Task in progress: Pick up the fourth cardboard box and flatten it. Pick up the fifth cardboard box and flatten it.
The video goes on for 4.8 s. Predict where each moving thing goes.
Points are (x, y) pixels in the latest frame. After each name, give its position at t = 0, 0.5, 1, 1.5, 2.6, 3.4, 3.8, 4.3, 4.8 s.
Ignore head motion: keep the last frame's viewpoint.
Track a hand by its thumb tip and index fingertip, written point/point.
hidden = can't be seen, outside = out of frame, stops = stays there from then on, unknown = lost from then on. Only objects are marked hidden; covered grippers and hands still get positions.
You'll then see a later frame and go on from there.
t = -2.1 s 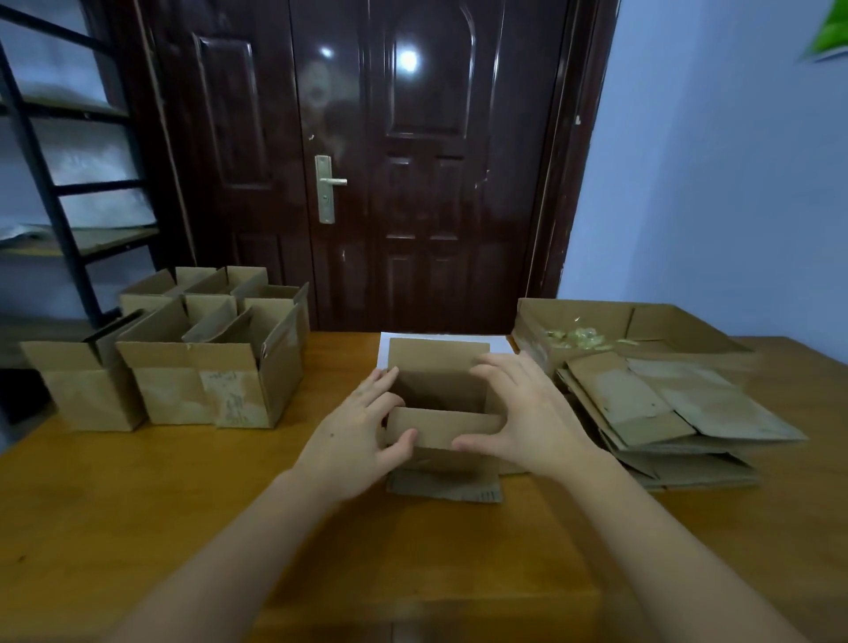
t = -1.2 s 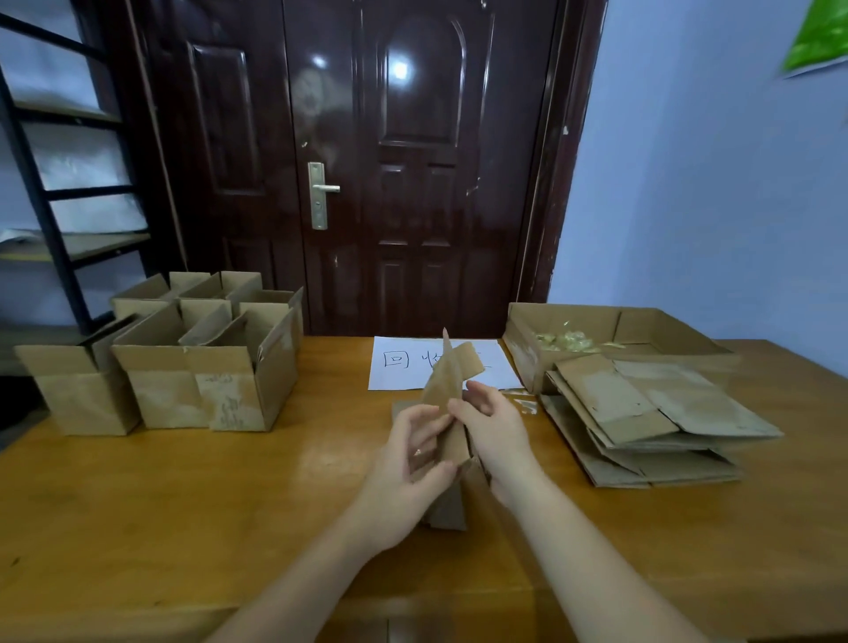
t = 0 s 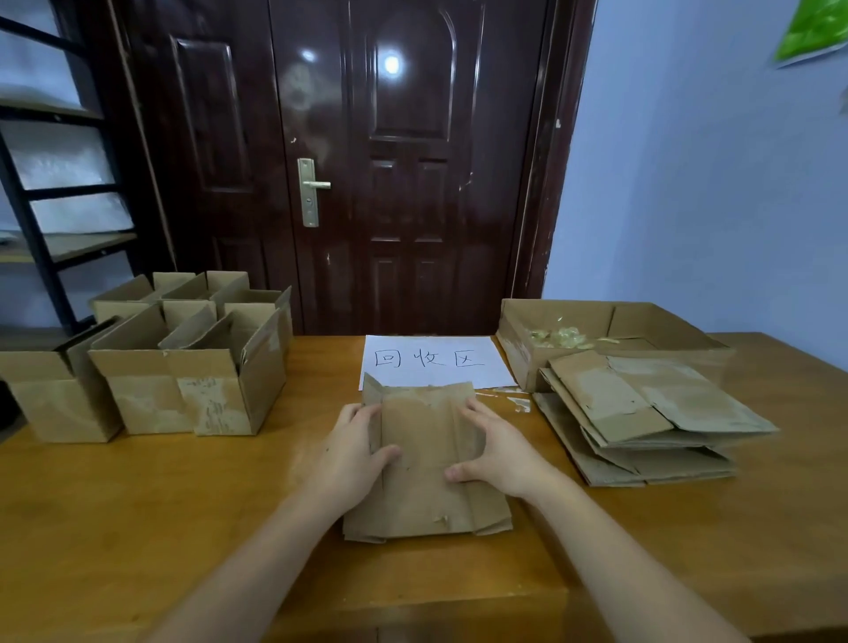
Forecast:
plain brown cardboard box: (424, 461) (419, 469) (466, 403) (633, 337) (632, 426) (647, 395) stops
small taped cardboard box with print: (232, 374) (232, 374) (232, 374) (232, 374) (232, 374) (232, 374) (232, 374) (245, 373) (335, 397)
left hand: (400, 439)/(378, 397) (397, 448)/(380, 399) (444, 378)/(426, 340) (582, 335)/(547, 319) (601, 418)/(587, 408) (450, 381)/(451, 396) (306, 359)/(288, 369) (219, 366)/(227, 335) (319, 395)/(328, 352)
right hand: (442, 476)/(462, 402) (439, 482)/(452, 412) (495, 351)/(505, 357) (671, 318)/(676, 339) (624, 419)/(635, 410) (566, 375)/(561, 380) (344, 368)/(337, 339) (233, 358)/(233, 342) (362, 385)/(361, 383)

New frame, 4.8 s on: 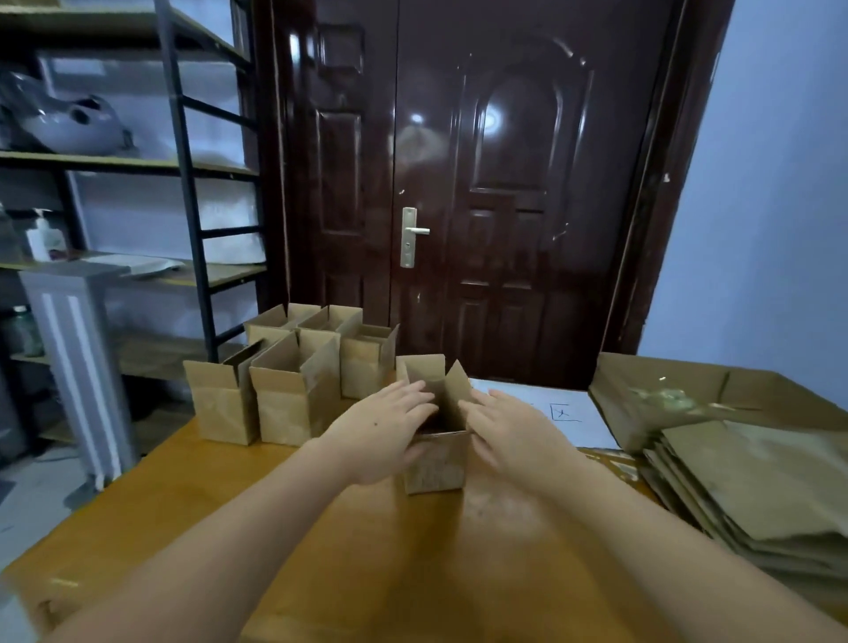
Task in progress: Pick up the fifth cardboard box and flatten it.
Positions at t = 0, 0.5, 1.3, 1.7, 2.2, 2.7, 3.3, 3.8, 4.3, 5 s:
small taped cardboard box with print: (435, 435) (495, 430) (485, 451) (480, 453) (488, 444) (489, 435) (506, 422) (469, 478) (497, 489) (502, 491)
left hand: (434, 433)/(442, 393) (493, 475)/(494, 413) (497, 431)/(503, 422) (496, 455)/(462, 399) (480, 470)/(430, 391) (480, 499)/(444, 422) (495, 455)/(463, 364) (486, 498)/(454, 424) (501, 527)/(502, 461) (520, 503)/(512, 458)
right hand: (475, 429)/(471, 426) (510, 468)/(525, 424) (506, 465)/(513, 414) (499, 459)/(517, 406) (527, 455)/(554, 399) (519, 513)/(551, 436) (533, 428)/(589, 374) (482, 456)/(489, 437) (536, 500)/(525, 452) (527, 482)/(515, 467)

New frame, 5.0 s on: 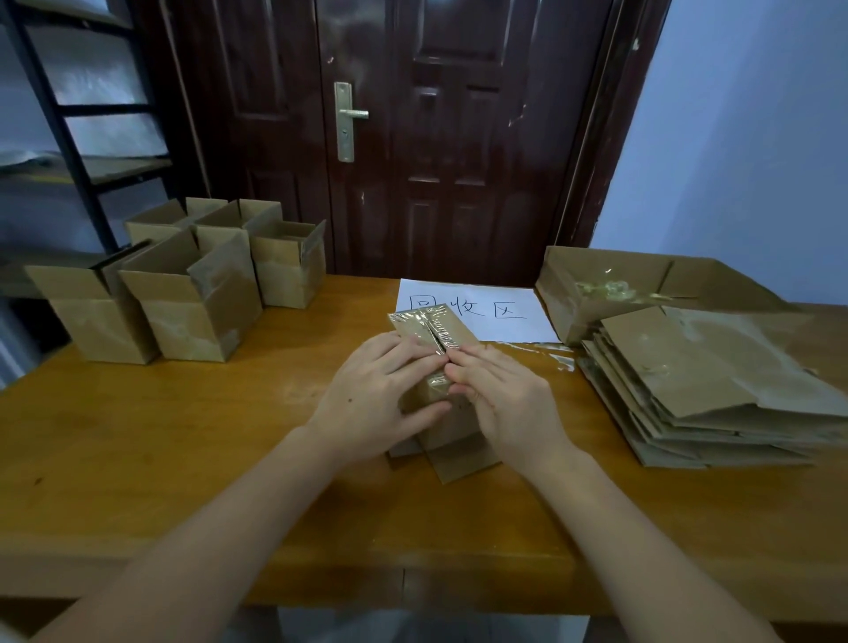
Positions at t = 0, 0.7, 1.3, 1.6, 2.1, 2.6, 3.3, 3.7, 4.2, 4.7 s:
small taped cardboard box with print: (441, 391) (441, 387) (443, 389) (446, 385) (447, 381) (441, 372) (441, 374) (438, 373) (446, 368) (453, 358)
left hand: (449, 402)/(443, 357) (447, 414)/(450, 359) (468, 389)/(460, 359) (479, 430)/(461, 357) (480, 401)/(462, 357) (448, 395)/(435, 321) (448, 403)/(438, 340) (445, 401)/(440, 327) (436, 398)/(436, 313) (462, 387)/(427, 317)
right hand: (457, 380)/(446, 366) (445, 417)/(455, 369) (461, 380)/(463, 364) (466, 414)/(463, 366) (468, 376)/(463, 371) (439, 397)/(435, 365) (445, 360)/(439, 360) (445, 369)/(438, 358) (463, 333)/(451, 325) (455, 359)/(435, 334)

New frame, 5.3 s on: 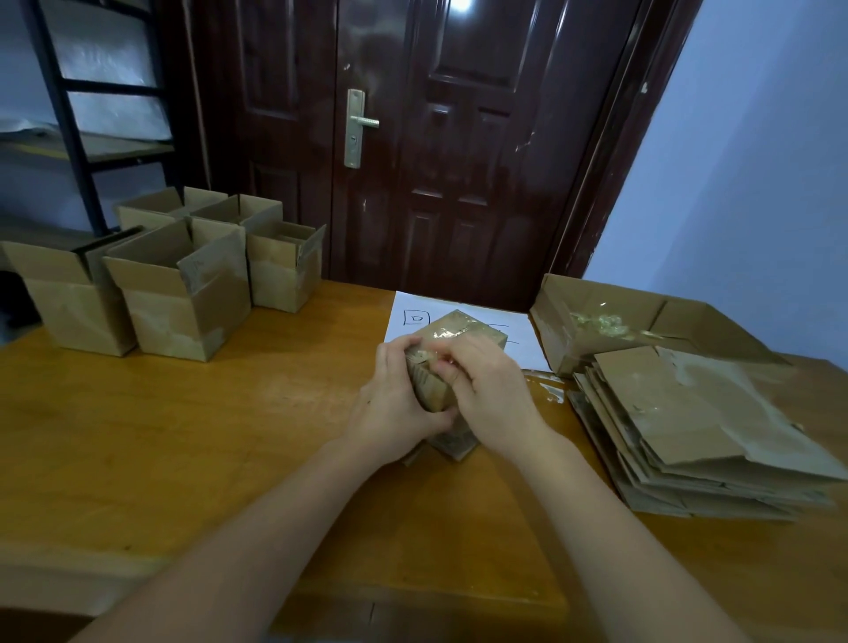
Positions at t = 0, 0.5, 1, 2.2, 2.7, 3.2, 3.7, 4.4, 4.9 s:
small taped cardboard box with print: (448, 382) (443, 390) (441, 393) (436, 398) (438, 398) (438, 398) (440, 396) (441, 396) (451, 399)
strip of clear packing tape: (448, 338) (448, 338) (435, 350) (391, 356) (397, 354) (401, 344) (408, 328) (427, 338) (437, 352)
left hand: (461, 411)/(422, 338) (435, 417)/(414, 324) (435, 419)/(411, 319) (434, 428)/(407, 319) (434, 427)/(406, 321) (433, 426)/(412, 322) (434, 428)/(404, 322) (438, 433)/(403, 331) (437, 429)/(427, 337)
right hand: (439, 358)/(426, 336) (420, 399)/(426, 340) (417, 364)/(415, 361) (398, 351)/(397, 359) (383, 365)/(383, 355) (397, 329)/(405, 340) (405, 312)/(413, 321) (427, 311)/(422, 324) (426, 352)/(437, 350)

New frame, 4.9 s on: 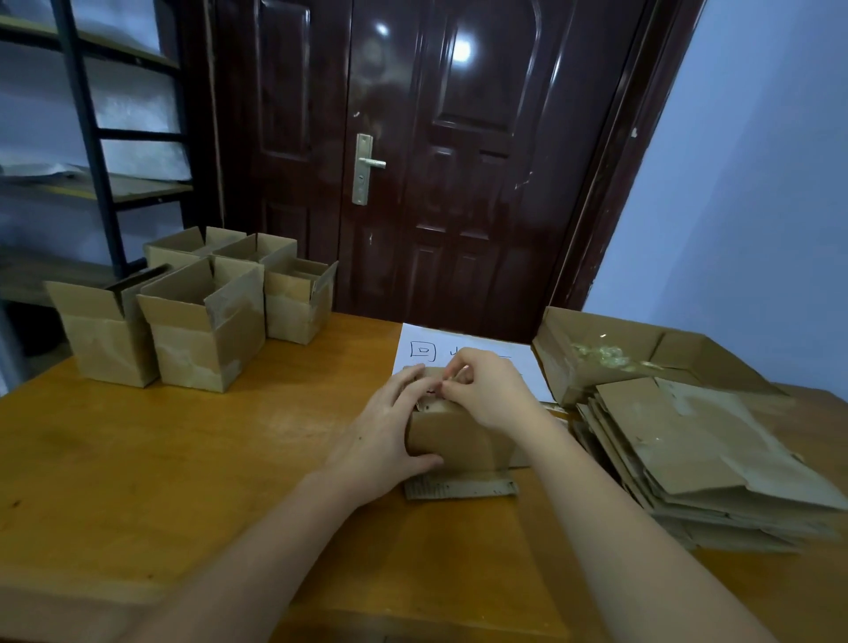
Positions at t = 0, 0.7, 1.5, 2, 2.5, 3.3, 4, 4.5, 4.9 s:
small taped cardboard box with print: (460, 430) (458, 429) (461, 428) (461, 430) (460, 430) (463, 424) (468, 419) stops
strip of clear packing tape: (448, 384) (469, 374) (466, 385) (462, 377) (458, 382) (507, 380) (502, 384) (508, 376) (511, 378)
left hand: (446, 458)/(436, 369) (442, 456)/(431, 382) (444, 455)/(434, 382) (445, 456)/(433, 382) (445, 455)/(435, 381) (443, 455)/(441, 379) (481, 435)/(463, 384) (479, 425)/(465, 375) (480, 421)/(466, 375)
right hand: (435, 384)/(445, 382) (474, 372)/(463, 370) (462, 378)/(474, 390) (469, 376)/(461, 375) (472, 363)/(454, 378) (522, 370)/(519, 379) (496, 378)/(499, 390) (512, 372)/(508, 375) (490, 389)/(512, 388)

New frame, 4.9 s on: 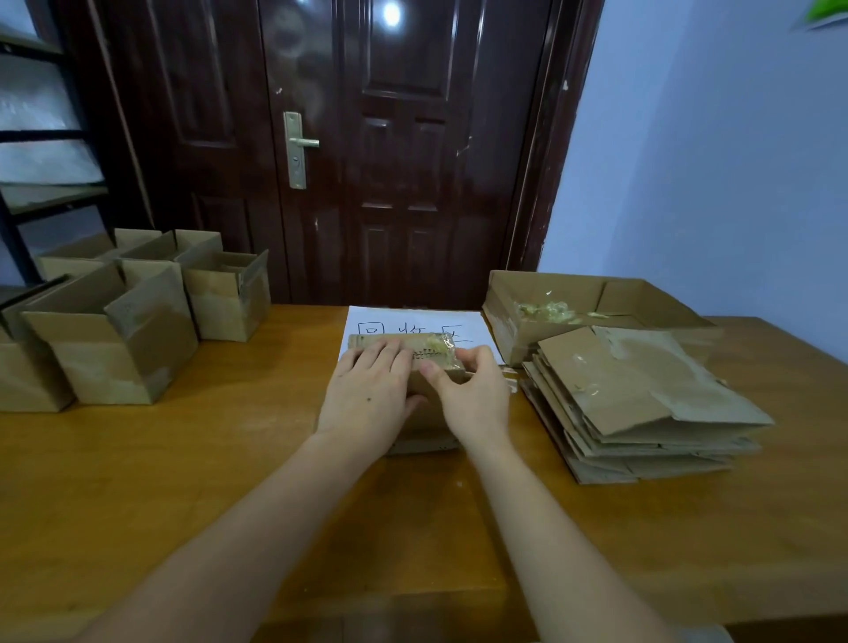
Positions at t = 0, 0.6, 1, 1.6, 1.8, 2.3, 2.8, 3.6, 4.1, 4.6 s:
strip of clear packing tape: (447, 346) (445, 341) (447, 342) (437, 358) (432, 368) (419, 364) (424, 372) (453, 364) (442, 374) (457, 363)
left hand: (422, 393)/(404, 349) (423, 391)/(401, 348) (416, 393)/(400, 348) (440, 394)/(398, 359) (431, 410)/(401, 354) (426, 411)/(399, 350) (419, 413)/(394, 351) (417, 417)/(398, 352) stops
right hand: (426, 360)/(450, 356) (462, 339)/(462, 346) (462, 342)/(455, 344) (428, 389)/(416, 354) (449, 365)/(427, 357) (398, 385)/(400, 348) (406, 371)/(413, 371) (450, 359)/(437, 355) (429, 392)/(437, 384) (446, 358)/(461, 346)

